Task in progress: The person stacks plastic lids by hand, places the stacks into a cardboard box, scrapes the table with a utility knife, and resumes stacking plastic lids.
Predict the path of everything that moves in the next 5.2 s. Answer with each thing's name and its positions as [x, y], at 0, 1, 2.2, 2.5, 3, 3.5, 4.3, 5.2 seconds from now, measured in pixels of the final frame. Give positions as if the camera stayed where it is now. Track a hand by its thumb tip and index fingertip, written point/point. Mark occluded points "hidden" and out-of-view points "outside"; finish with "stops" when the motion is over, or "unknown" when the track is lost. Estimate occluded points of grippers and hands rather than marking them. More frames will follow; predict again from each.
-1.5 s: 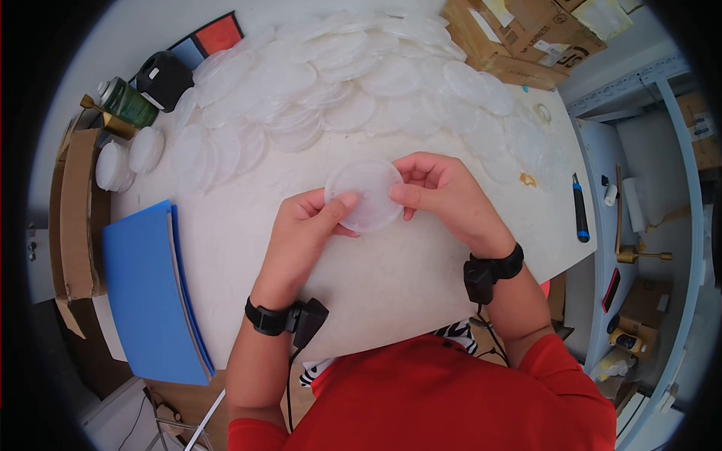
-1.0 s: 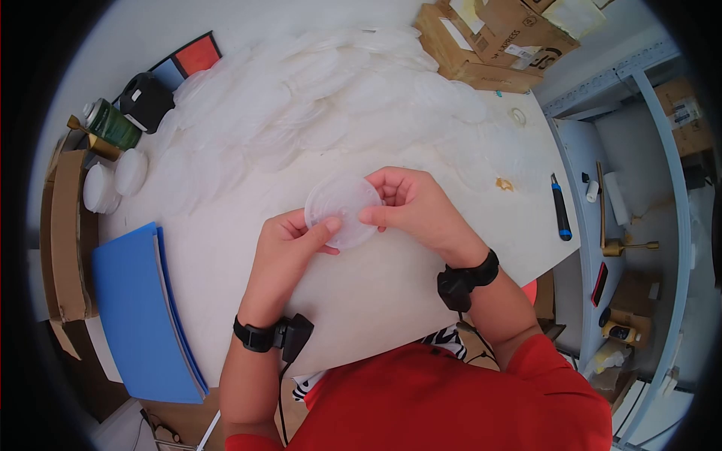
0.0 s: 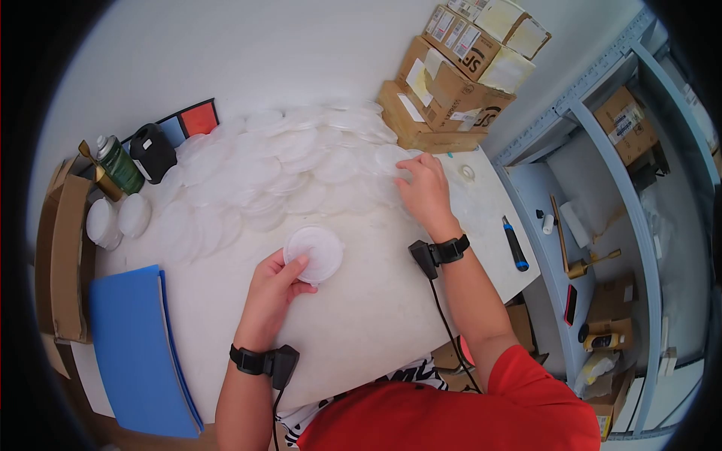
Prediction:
stack of clear plastic lids: [314, 254] [307, 257] [334, 271] [336, 273] [338, 274] [331, 270] [336, 271] [319, 248]
clear plastic lid: [411, 169] [311, 236] hidden hidden hidden hidden hidden hidden
left hand: [303, 254]/[314, 250] [283, 242]/[308, 244] [332, 277]/[333, 266] [334, 278]/[335, 272] [335, 279]/[336, 273] [325, 272]/[329, 263] [332, 279]/[333, 269] [320, 264]/[320, 252]
right hand: [400, 181]/[401, 168] [342, 256]/[333, 243] [336, 264]/[327, 227] [337, 263]/[324, 232] [332, 257]/[325, 235] [363, 217]/[352, 216] [353, 222]/[335, 225] [337, 251]/[334, 223]

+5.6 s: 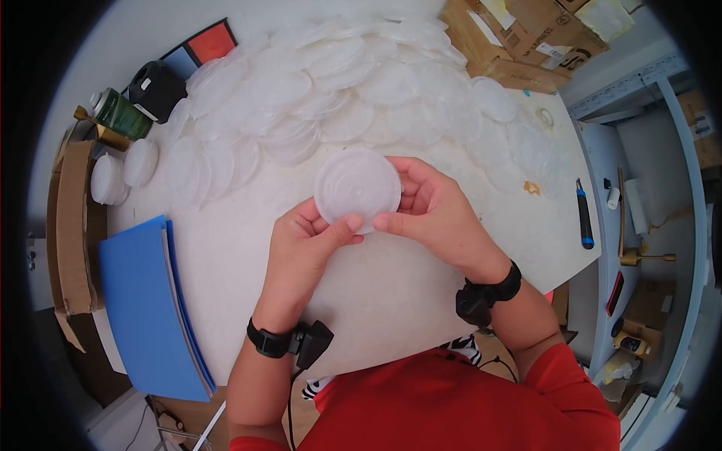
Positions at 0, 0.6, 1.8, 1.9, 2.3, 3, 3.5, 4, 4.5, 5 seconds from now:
stack of clear plastic lids: [358, 191] [353, 209] [343, 197] [341, 205] [343, 207] [351, 204] [358, 209] [357, 208] [352, 206] [349, 210]
clear plastic lid: hidden hidden [411, 142] [382, 178] [344, 201] hidden hidden hidden hidden hidden
clear plastic lid: hidden hidden hidden hidden hidden hidden hidden [461, 119] [457, 116] [357, 207]
left hand: [357, 213]/[358, 197] [348, 206]/[355, 198] [319, 200]/[342, 179] [307, 189]/[340, 176] [290, 175]/[341, 174] [343, 206]/[353, 185] [352, 216]/[363, 199] [350, 214]/[358, 200] [343, 208]/[353, 189] [310, 183]/[348, 182]
right hand: [375, 222]/[372, 163] [379, 235]/[363, 176] [404, 178]/[423, 101] [387, 218]/[392, 136] [361, 240]/[349, 167] [373, 201]/[387, 144] [384, 194]/[378, 164] [449, 142]/[473, 89] [451, 145]/[470, 86] [380, 244]/[355, 166]

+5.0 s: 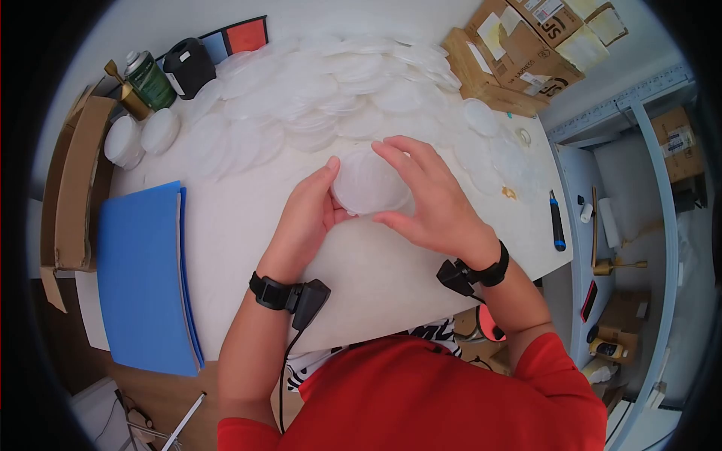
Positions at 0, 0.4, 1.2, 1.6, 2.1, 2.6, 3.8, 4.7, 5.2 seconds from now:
left hand: [336, 158]/[363, 165] [332, 157]/[365, 169] [359, 179]/[367, 169] [363, 184]/[371, 172] [350, 174]/[358, 161] [346, 175]/[354, 159] [351, 170]/[360, 159] [353, 175]/[358, 166] [357, 177]/[361, 167]
right hand: [386, 215]/[379, 145] [374, 219]/[361, 152] [387, 204]/[388, 155] [388, 193]/[391, 154] [468, 127]/[497, 101] [470, 127]/[497, 102] [397, 151]/[396, 135] [388, 179]/[382, 156] [387, 182]/[382, 156]

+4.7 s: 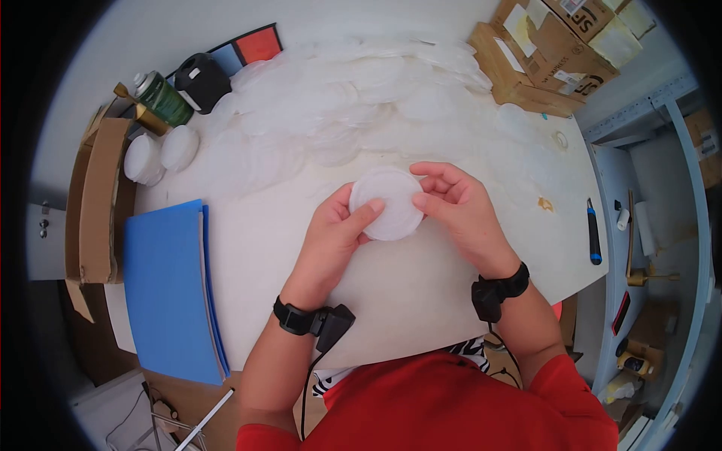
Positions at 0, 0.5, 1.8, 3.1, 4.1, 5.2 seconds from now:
stack of clear plastic lids: [387, 203] [389, 202] [154, 146] [176, 141] stops
left hand: [376, 197]/[382, 184] [380, 199]/[385, 184] [143, 157]/[152, 158] [166, 145]/[168, 161] [313, 169]/[327, 169] [292, 177]/[301, 177]
right hand: [414, 199]/[407, 172] [413, 203]/[408, 172] [392, 242]/[379, 217] [392, 244]/[380, 222] [527, 161]/[532, 150] [546, 194]/[571, 153]

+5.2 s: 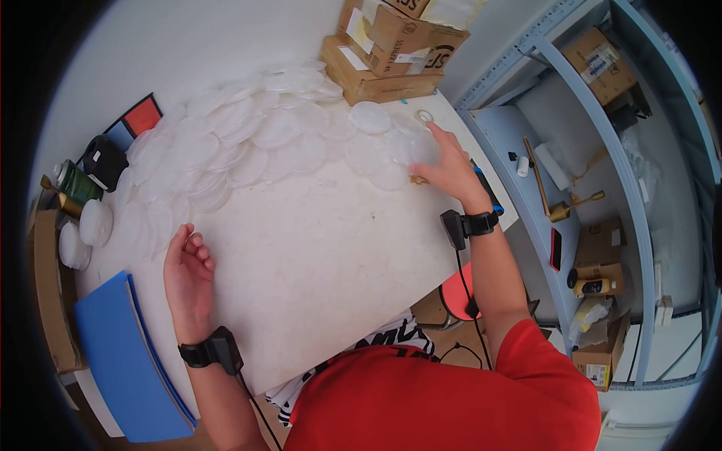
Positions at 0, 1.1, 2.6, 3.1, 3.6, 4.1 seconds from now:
clear plastic lids: [420, 149] [255, 241] [258, 242] [256, 240] [260, 231] [261, 227]
left hand: [182, 228]/[189, 227] [216, 224]/[249, 218] [231, 236]/[228, 214] [231, 239]/[228, 213] [242, 236]/[257, 226] [240, 238]/[254, 224]
right hand: [415, 170]/[431, 124] [262, 268]/[234, 204] [287, 193]/[287, 200] [279, 205]/[276, 206] [286, 192]/[281, 192] [288, 191]/[286, 192]

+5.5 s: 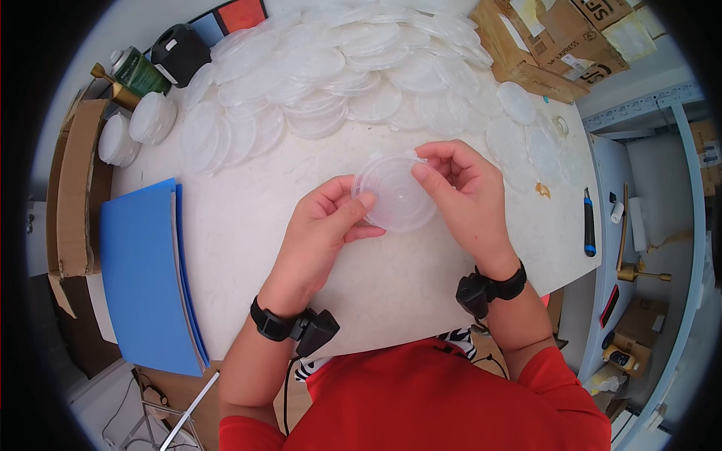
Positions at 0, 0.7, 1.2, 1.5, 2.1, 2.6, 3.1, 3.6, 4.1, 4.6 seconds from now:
clear plastic lids: [394, 193] [399, 198] [398, 198] [385, 189] [362, 185] [359, 184] [361, 191] [368, 190] [388, 189] [568, 287]
clear plastic lid: hidden hidden hidden hidden hidden [508, 140] [377, 188] [373, 185] hidden hidden
left hand: [367, 192]/[378, 184] [374, 195]/[382, 188] [375, 198]/[387, 191] [362, 188]/[378, 181] [350, 181]/[363, 174] [357, 187]/[362, 170] [337, 168]/[364, 167] [363, 189]/[374, 175] [379, 195]/[386, 180] [562, 304]/[570, 278]
right hand: [416, 169]/[419, 154] [416, 164]/[420, 162] [415, 163]/[420, 160] [413, 170]/[413, 157] [495, 145]/[515, 121] [494, 159]/[518, 121] [376, 235]/[373, 152] [370, 227]/[368, 152] [454, 172]/[450, 151] [617, 293]/[615, 272]

